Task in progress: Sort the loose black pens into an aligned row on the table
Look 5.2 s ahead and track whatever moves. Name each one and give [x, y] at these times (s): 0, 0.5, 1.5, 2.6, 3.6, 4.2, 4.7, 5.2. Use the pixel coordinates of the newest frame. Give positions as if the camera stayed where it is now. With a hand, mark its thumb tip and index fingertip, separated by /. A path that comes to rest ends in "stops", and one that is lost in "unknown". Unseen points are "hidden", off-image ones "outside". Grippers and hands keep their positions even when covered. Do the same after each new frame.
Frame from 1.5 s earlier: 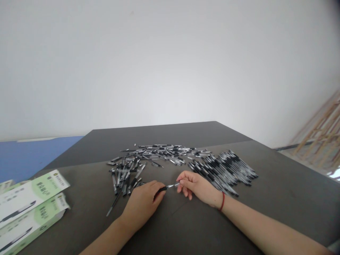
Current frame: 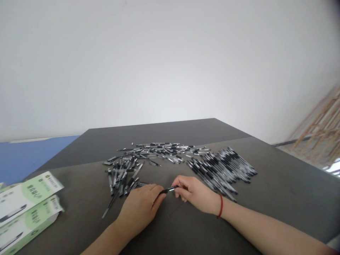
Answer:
black gel pen: [161, 192] [162, 192] [158, 189] [161, 190] [165, 193] [187, 190] [202, 183] hidden
clear pen cap with black clip: hidden hidden hidden [177, 187] [177, 192] [201, 179] hidden hidden
left hand: [162, 194]/[163, 194] [163, 195]/[165, 191] [160, 191]/[159, 194] [162, 193]/[163, 192] [164, 197]/[167, 195] [161, 192]/[165, 182] [163, 198]/[168, 196] [169, 206]/[170, 210]
right hand: [178, 191]/[175, 192] [176, 191]/[177, 194] [165, 165]/[167, 163] [178, 189]/[177, 188] [176, 196]/[175, 195] [201, 181]/[199, 181] [187, 169]/[188, 170] [154, 166]/[154, 163]

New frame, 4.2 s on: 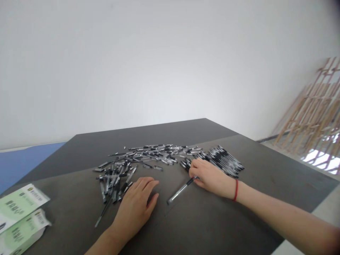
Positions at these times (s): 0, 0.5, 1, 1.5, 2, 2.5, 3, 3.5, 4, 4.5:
black gel pen: [181, 190] [195, 182] hidden hidden hidden hidden hidden hidden hidden hidden
clear pen barrel with black grip: hidden hidden hidden hidden [152, 171] [153, 187] stops
thin ink refill: [103, 214] [103, 214] [103, 214] [103, 214] [103, 214] [103, 214] [103, 215] [94, 203] [167, 176] [169, 177]
left hand: [155, 194]/[159, 184] [158, 200]/[162, 198] [164, 207]/[165, 211] [165, 212]/[166, 214] [159, 201]/[159, 206] [153, 189]/[155, 188] [155, 203]/[160, 191] [155, 200]/[158, 193] [154, 191]/[155, 194] [154, 192]/[154, 194]
right hand: [193, 180]/[192, 180] [181, 169]/[181, 170] [147, 169]/[148, 166] [136, 175]/[135, 176] [150, 172]/[148, 171] [158, 196]/[155, 197] [109, 206]/[108, 207] [97, 197]/[98, 197] [168, 178]/[169, 178] [170, 175]/[171, 177]

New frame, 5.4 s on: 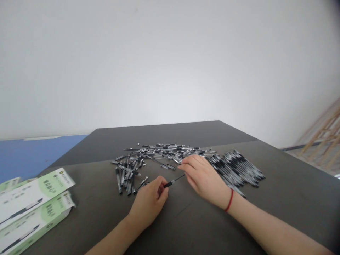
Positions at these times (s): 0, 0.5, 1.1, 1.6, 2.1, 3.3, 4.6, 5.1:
clear pen barrel with black grip: [165, 186] [165, 186] [165, 187] [173, 200] [174, 200] [166, 188] stops
thin ink refill: [182, 176] [180, 177] [171, 185] hidden hidden hidden hidden hidden
left hand: [166, 189]/[166, 190] [165, 189]/[165, 190] [165, 191]/[166, 192] [172, 205]/[173, 205] [171, 204]/[173, 205] [165, 191]/[166, 194] stops
right hand: [186, 174]/[179, 170] [188, 173]/[186, 171] [185, 179]/[180, 174] [170, 176]/[166, 176] [148, 178]/[145, 179] [179, 182]/[181, 183] [181, 190]/[180, 189] [185, 185]/[186, 187]

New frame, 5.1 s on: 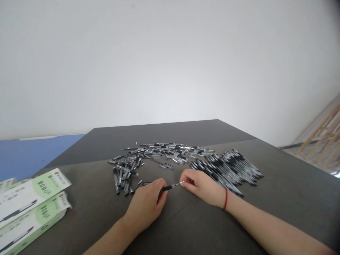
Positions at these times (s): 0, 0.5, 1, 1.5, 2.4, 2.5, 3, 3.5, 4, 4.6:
silver cone pen tip: [182, 183] [173, 182] [154, 178] stops
silver cone pen tip: hidden [141, 164] [141, 164] [145, 161] [178, 188] stops
left hand: [164, 192]/[165, 194] [166, 193]/[167, 195] [168, 196]/[169, 197] [165, 194]/[167, 196] [166, 194]/[167, 196] [166, 194]/[168, 196] [167, 194]/[168, 195] [167, 194]/[168, 195] [167, 193]/[169, 195] [169, 193]/[172, 191]
right hand: [184, 184]/[184, 186] [174, 181]/[175, 183] [152, 170]/[150, 169] [149, 162]/[147, 163] [181, 189]/[182, 190] [180, 190]/[182, 191] [181, 192]/[180, 190] [181, 191]/[182, 191] stops

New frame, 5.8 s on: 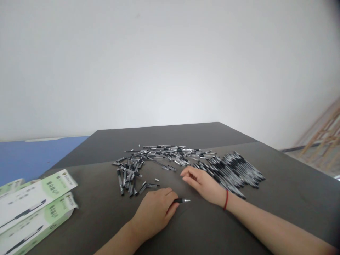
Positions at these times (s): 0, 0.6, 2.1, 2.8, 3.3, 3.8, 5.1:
clear pen barrel with black grip: [177, 200] [176, 200] [170, 194] [167, 190] [169, 191] [171, 195] [167, 190]
silver cone pen tip: [157, 180] [159, 176] [179, 192] [182, 184] [182, 184] [182, 184] hidden
silver cone pen tip: [187, 200] [186, 200] [178, 193] [177, 188] [178, 189] [181, 192] [177, 187]
left hand: [176, 203]/[177, 203] [175, 202]/[177, 202] [170, 196]/[172, 195] [168, 193]/[169, 193] [169, 194]/[171, 195] [170, 198]/[172, 197] [167, 192]/[169, 193]
right hand: [183, 181]/[182, 181] [161, 177]/[161, 176] [180, 194]/[182, 193] [206, 148]/[206, 147] [199, 150]/[198, 152] [159, 158]/[156, 158] [186, 189]/[184, 189]

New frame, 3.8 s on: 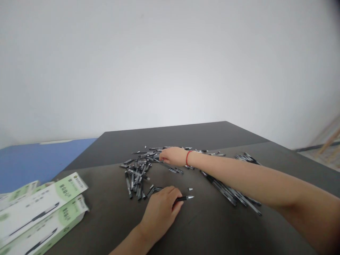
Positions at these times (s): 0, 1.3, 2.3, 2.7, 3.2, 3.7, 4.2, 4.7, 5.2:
clear pen barrel with black grip: [180, 199] [176, 194] [177, 198] [177, 198] [174, 195] [177, 199] [175, 196] stops
silver cone pen tip: [190, 197] [186, 192] [186, 197] [186, 197] [184, 193] [187, 197] [186, 193] stops
clear pen cap with black clip: hidden [192, 191] [189, 197] [189, 197] [193, 191] [190, 185] [191, 187] stops
right hand: [165, 160]/[163, 161] [195, 194]/[193, 194] [188, 200]/[188, 199] [189, 200]/[188, 200] [193, 195]/[192, 194] [195, 188]/[194, 188] [194, 189]/[193, 188] [193, 191]/[191, 192] [191, 194]/[191, 192]

